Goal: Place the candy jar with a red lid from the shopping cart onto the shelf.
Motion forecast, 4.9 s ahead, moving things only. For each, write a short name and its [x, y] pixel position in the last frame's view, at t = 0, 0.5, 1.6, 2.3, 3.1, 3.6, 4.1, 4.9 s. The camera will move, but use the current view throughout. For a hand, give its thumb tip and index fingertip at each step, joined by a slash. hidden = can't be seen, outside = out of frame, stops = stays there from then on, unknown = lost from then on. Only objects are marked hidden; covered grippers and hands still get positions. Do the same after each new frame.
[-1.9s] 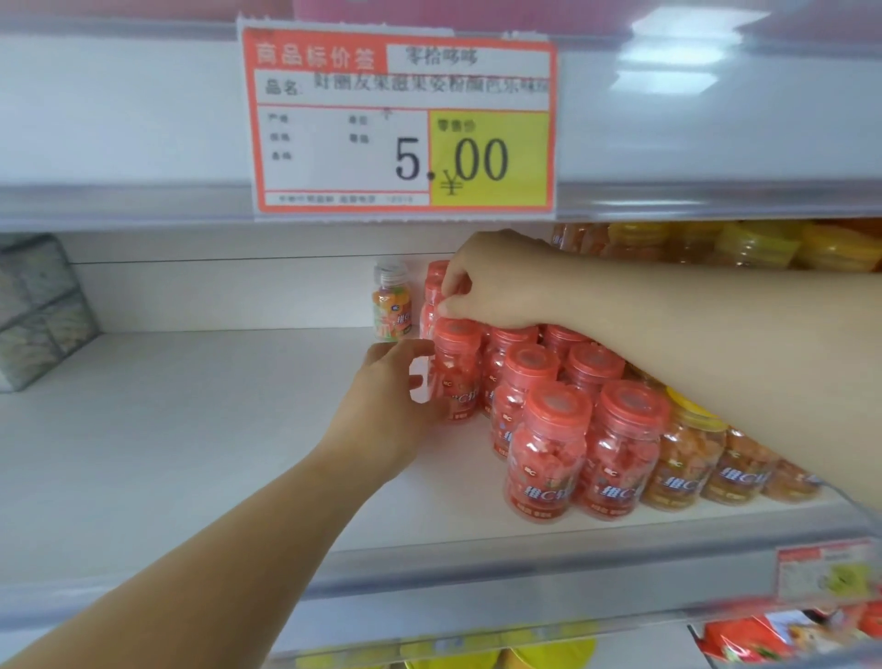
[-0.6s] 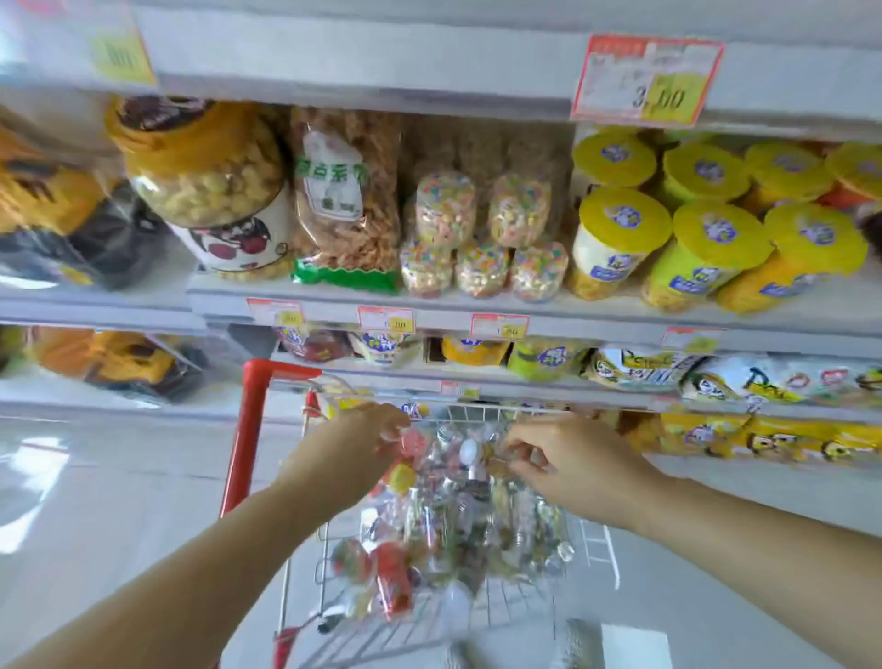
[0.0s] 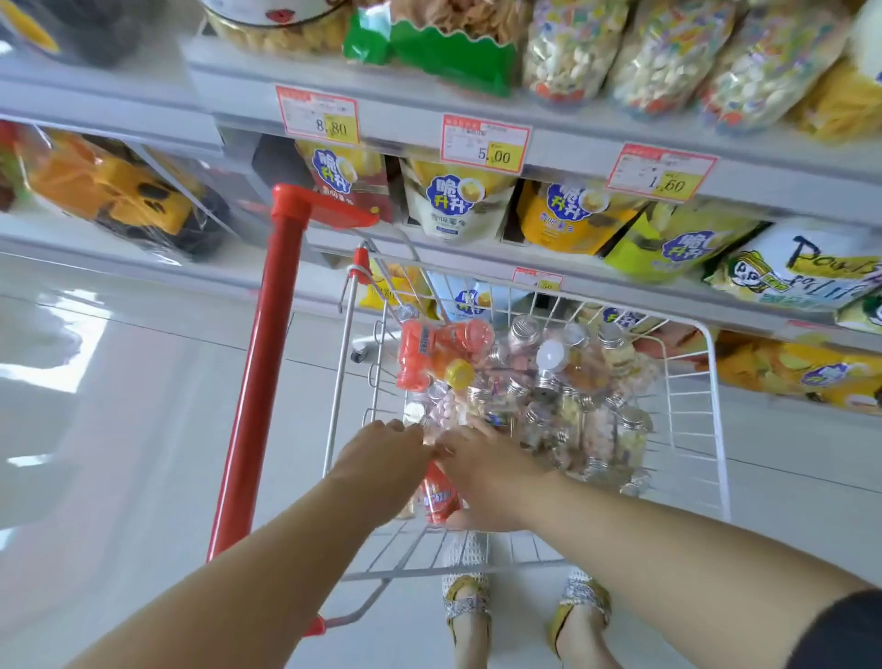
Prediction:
red-lidded candy jar: [440, 492] [478, 443] [767, 308] hidden hidden hidden hidden hidden
red-lidded candy jar: [416, 356] [416, 356] [499, 338] hidden hidden hidden hidden hidden
left hand: [398, 459]/[430, 443] [422, 456]/[440, 426] [502, 334]/[506, 321] unknown
right hand: [442, 512]/[434, 464] [476, 501]/[462, 391] [704, 266]/[684, 278] unknown

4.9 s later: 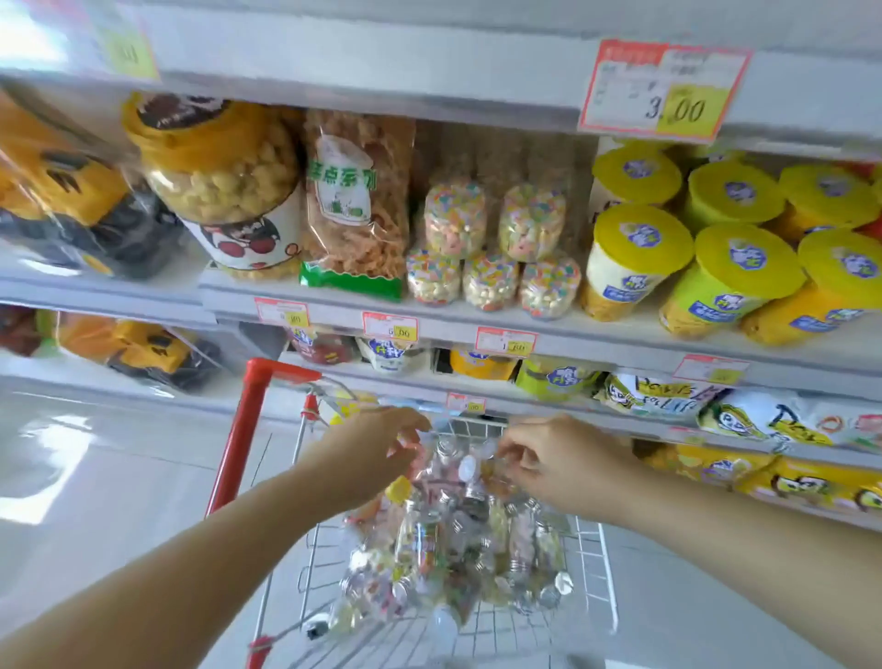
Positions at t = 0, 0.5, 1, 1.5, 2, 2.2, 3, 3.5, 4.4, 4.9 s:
red-lidded candy jar: hidden [419, 458] [400, 442] [560, 307] outside hidden outside outside outside outside
left hand: [413, 451]/[431, 431] [415, 478]/[416, 439] [403, 442]/[388, 427] [529, 321]/[560, 340] outside outside outside outside outside outside
right hand: [505, 467]/[503, 467] [490, 510]/[464, 468] [481, 510]/[468, 466] [532, 343]/[538, 325] outside unknown

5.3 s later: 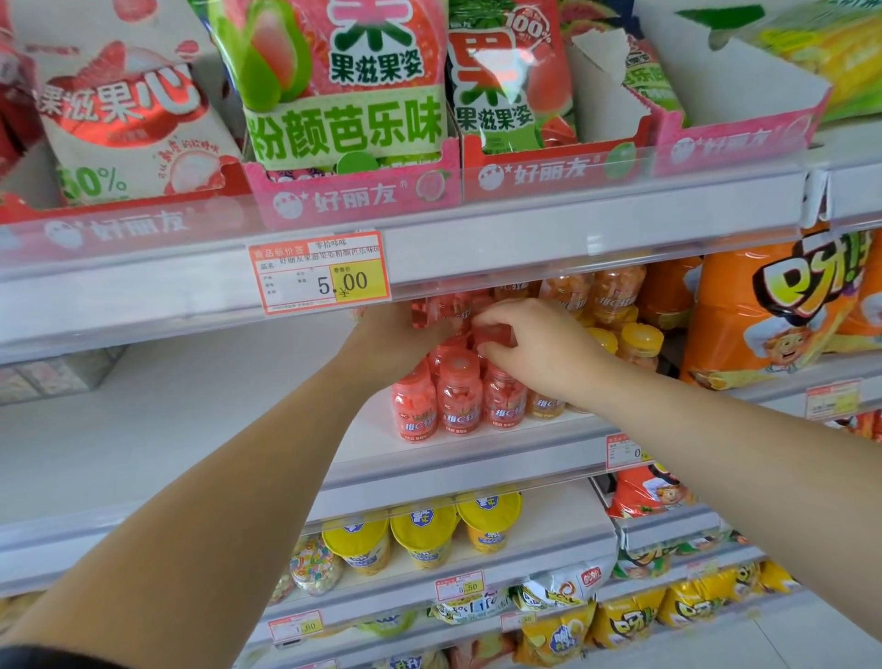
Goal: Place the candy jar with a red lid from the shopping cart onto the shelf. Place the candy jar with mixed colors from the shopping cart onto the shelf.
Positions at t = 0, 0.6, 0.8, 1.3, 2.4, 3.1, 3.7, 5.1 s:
red-lidded candy jar: [444, 312] [422, 262] [440, 236] [456, 215] [455, 234] stops
left hand: [457, 321]/[449, 302] [439, 271]/[429, 256] [453, 267]/[432, 232] [468, 242]/[453, 227] [449, 253]/[436, 216] [253, 640]/[277, 617] outside outside/[230, 649]
right hand: [479, 346]/[468, 330] [455, 336]/[451, 336] [457, 335]/[457, 338] [461, 330]/[455, 333] [465, 335]/[456, 337] outside/[338, 656] outside outside/[238, 662]

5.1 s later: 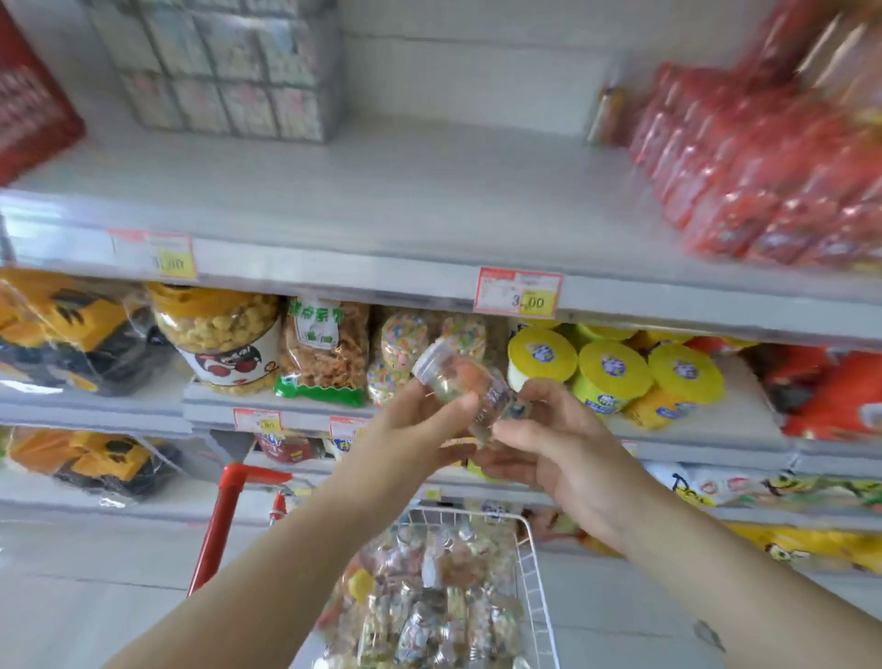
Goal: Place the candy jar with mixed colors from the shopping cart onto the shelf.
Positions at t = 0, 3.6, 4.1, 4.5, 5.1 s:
clear jar of mixed-color candy: [466, 388] [640, 110] hidden hidden hidden
left hand: [476, 405]/[476, 404] [629, 139]/[629, 113] [452, 453]/[471, 422] [375, 599]/[386, 566] [396, 640]/[368, 584]
right hand: [493, 444]/[508, 409] [623, 271]/[606, 273] [530, 478]/[517, 469] [477, 592]/[459, 552] [445, 597]/[450, 555]

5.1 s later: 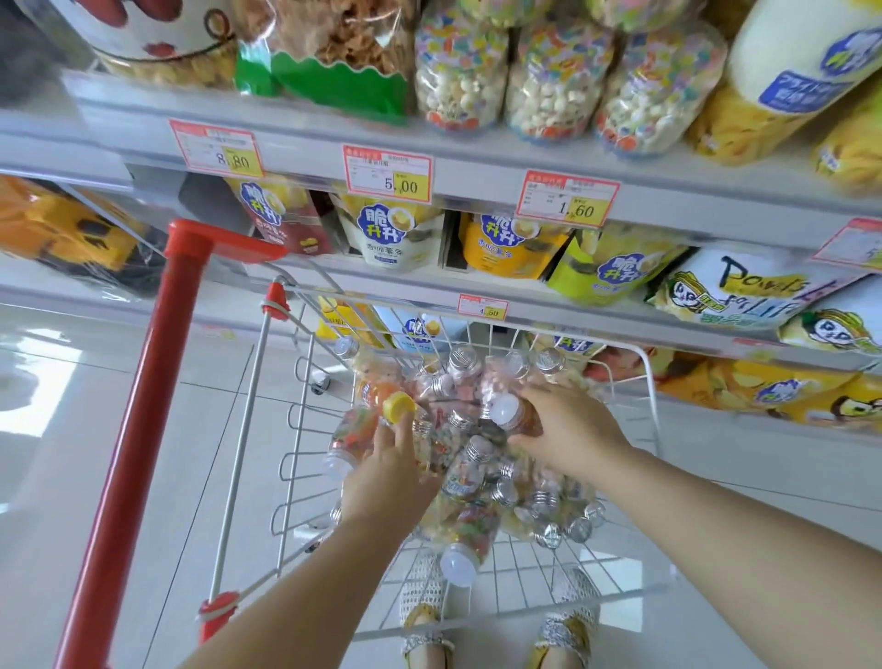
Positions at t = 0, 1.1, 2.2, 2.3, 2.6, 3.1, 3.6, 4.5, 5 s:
clear jar of mixed-color candy: [521, 414] outside hidden hidden hidden hidden hidden hidden hidden
clear jar of mixed-color candy: [469, 542] outside hidden hidden hidden hidden hidden hidden hidden

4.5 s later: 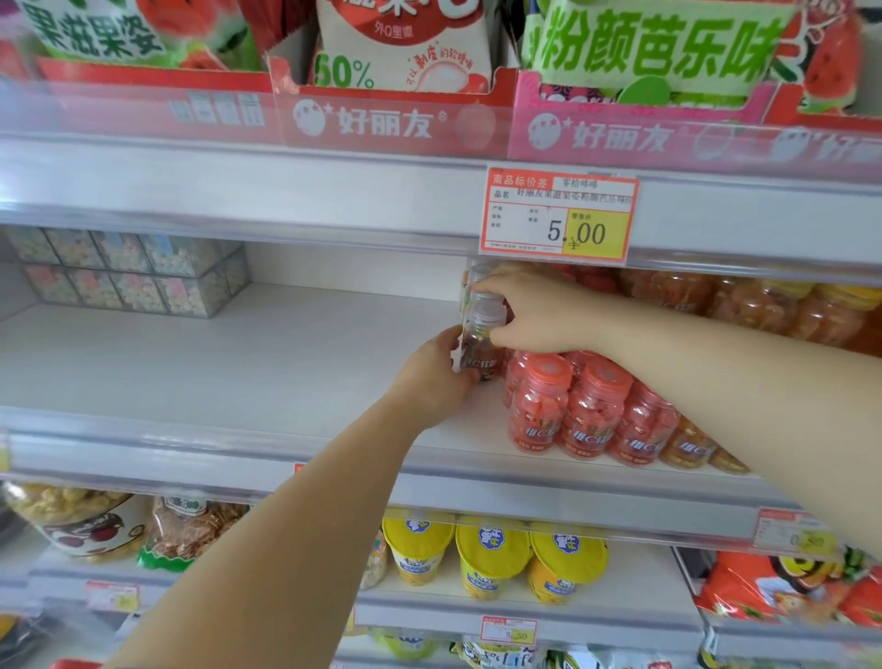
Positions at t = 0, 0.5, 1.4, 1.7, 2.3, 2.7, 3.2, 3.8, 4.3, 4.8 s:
clear jar of mixed-color candy: hidden hidden outside outside outside outside outside [474, 495] [473, 362] [488, 365]
yellow-lidded orange candy jar: hidden hidden outside outside outside outside outside outside [779, 539] [846, 533]
left hand: [474, 372]/[466, 329] [281, 658]/[309, 637] outside outside outside outside [264, 593]/[333, 602] [475, 562]/[488, 505] [490, 410]/[452, 361] [478, 382]/[444, 332]
right hand: [493, 339]/[485, 310] outside/[370, 650] outside outside outside outside outside [493, 599]/[481, 560] [661, 461]/[649, 451] [735, 453]/[713, 445]

